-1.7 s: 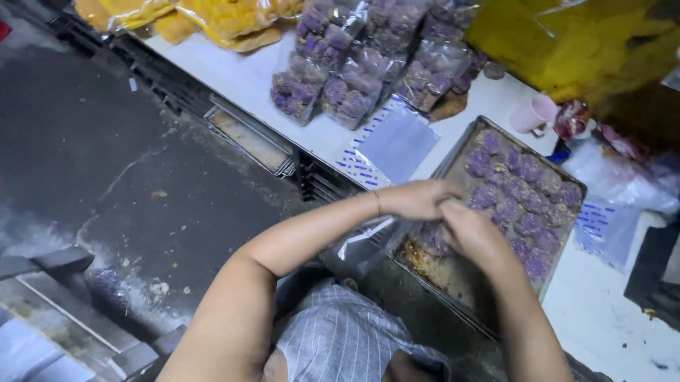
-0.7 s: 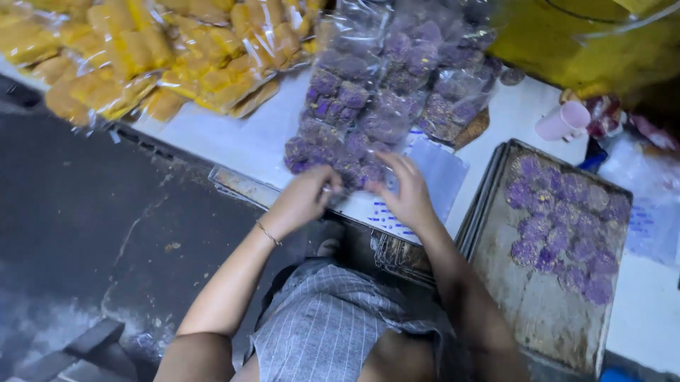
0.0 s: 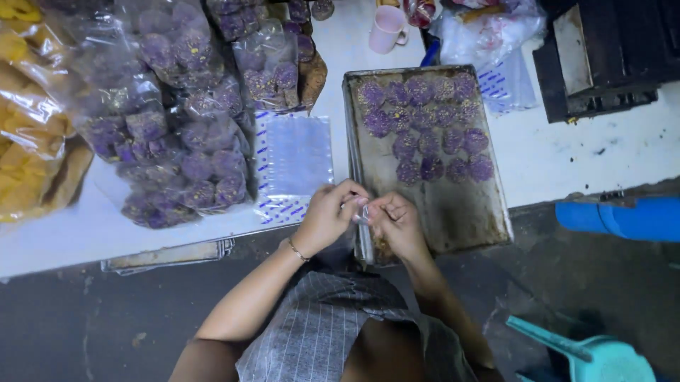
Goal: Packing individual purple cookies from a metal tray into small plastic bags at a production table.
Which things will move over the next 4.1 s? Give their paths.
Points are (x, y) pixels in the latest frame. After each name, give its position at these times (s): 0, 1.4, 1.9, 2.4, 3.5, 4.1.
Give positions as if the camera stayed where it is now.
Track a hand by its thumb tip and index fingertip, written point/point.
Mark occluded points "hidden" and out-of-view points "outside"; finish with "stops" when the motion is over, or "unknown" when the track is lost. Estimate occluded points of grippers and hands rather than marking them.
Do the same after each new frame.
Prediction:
small clear plastic bag: (363, 214) (381, 262) (370, 256) (333, 244) (391, 243) (431, 238)
handful of purple cookies: (469, 169) (479, 180) (468, 167) (468, 169) (411, 229) (449, 258)
left hand: (363, 201)/(367, 200) (355, 247)/(362, 241) (340, 241)/(350, 235) (309, 226)/(326, 224) (393, 240)/(402, 217) (436, 251)/(446, 213)
right hand: (371, 207)/(371, 204) (483, 182)/(482, 171) (450, 182)/(464, 162) (448, 173)/(464, 156) (417, 242)/(407, 216) (420, 229)/(426, 227)

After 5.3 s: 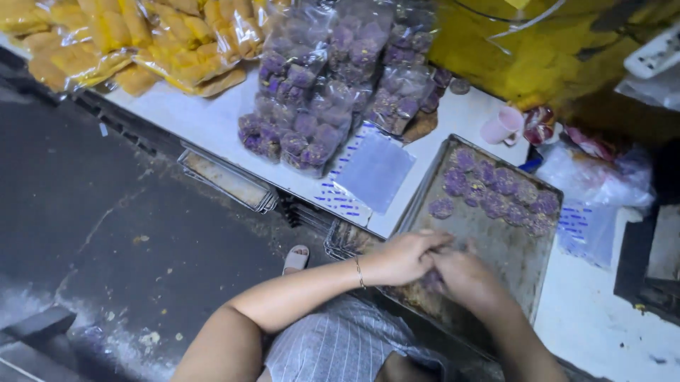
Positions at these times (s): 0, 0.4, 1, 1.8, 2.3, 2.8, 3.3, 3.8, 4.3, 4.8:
small clear plastic bag: (436, 276) (394, 217) hidden hidden hidden hidden hidden hidden hidden hidden
small clear plastic bag: hidden hidden hidden (379, 203) (375, 247) (369, 253) (380, 251) (377, 224) (376, 212) (389, 215)
handful of purple cookies: (435, 280) (394, 219) hidden hidden hidden hidden hidden hidden hidden hidden
handful of purple cookies: (441, 207) (441, 207) (441, 207) (441, 207) (447, 218) (537, 229) (515, 214) (396, 222) (394, 221) (391, 219)
left hand: (427, 254)/(453, 239) (393, 208)/(404, 198) outside (381, 188)/(385, 189) (358, 243)/(361, 243) (349, 254)/(355, 250) (363, 241)/(378, 240) (370, 215)/(387, 212) (381, 200)/(402, 184) (377, 206)/(395, 184)
right hand: (431, 275)/(424, 253) (410, 221)/(406, 219) (454, 316)/(449, 315) (393, 197)/(389, 195) (446, 230)/(445, 207) (527, 240)/(541, 220) (516, 229)/(514, 207) (390, 234)/(412, 204) (372, 216)/(376, 218) (435, 179)/(458, 156)

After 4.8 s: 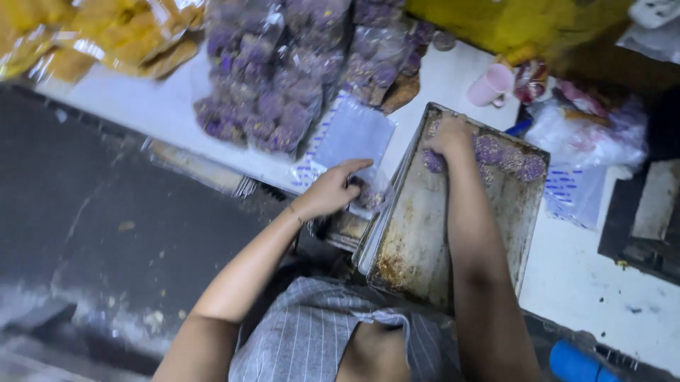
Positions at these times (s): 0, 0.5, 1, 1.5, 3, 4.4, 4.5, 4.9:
small clear plastic bag: (369, 196) (357, 192) (345, 166) outside hidden hidden hidden hidden
small clear plastic bag: hidden hidden hidden hidden (348, 218) (335, 191) (338, 189) (346, 190)
handful of purple cookies: (371, 198) (358, 194) (347, 170) outside hidden hidden hidden hidden
handful of purple cookies: hidden hidden hidden (442, 151) (463, 166) (468, 174) (433, 185) (348, 186)
left hand: (355, 188)/(373, 161) (354, 182)/(369, 157) (334, 144)/(341, 140) (322, 59)/(336, 42) (346, 195)/(355, 190) (327, 183)/(347, 179) (335, 181)/(351, 178) (344, 180)/(365, 174)
right hand: (420, 144)/(444, 116) (368, 193)/(360, 178) (363, 157)/(351, 149) (409, 211)/(407, 201) (433, 181)/(423, 175) (442, 177)/(486, 163) (416, 191)/(451, 169) (350, 203)/(343, 184)

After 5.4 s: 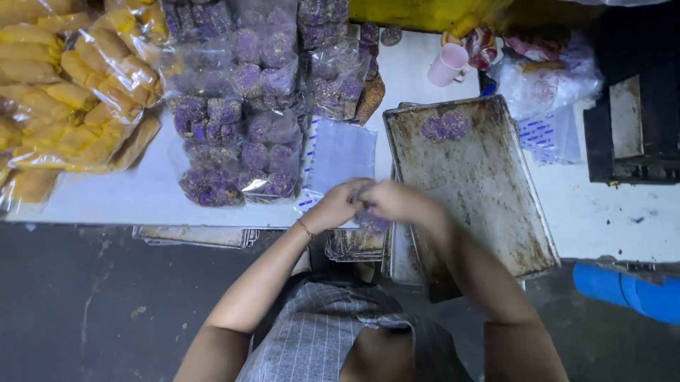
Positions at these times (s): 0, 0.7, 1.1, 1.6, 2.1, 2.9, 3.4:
worn metal baking tray: (470, 194) (470, 194) (470, 194) (470, 196) (482, 208) outside hidden
small clear plastic bag: (370, 215) (353, 196) (350, 195) (260, 100) (260, 107) (260, 107) hidden
small clear plastic bag: hidden hidden hidden hidden hidden (383, 242) (449, 291)
handful of purple cookies: (371, 221) (355, 201) (351, 198) (260, 100) (258, 110) (258, 110) hidden
pair of purple cookies: (445, 127) (357, 192) (348, 196) hidden hidden hidden hidden
left hand: (357, 203)/(372, 181) (345, 207)/(353, 174) (331, 188)/(345, 186) (244, 102)/(259, 79) (345, 199)/(348, 201) (387, 229)/(390, 226) (449, 286)/(445, 288)
right hand: (366, 209)/(365, 211) (368, 212)/(354, 186) (357, 194)/(359, 189) (514, 278)/(515, 295) (518, 296)/(528, 301) outside (445, 303)/(451, 271)

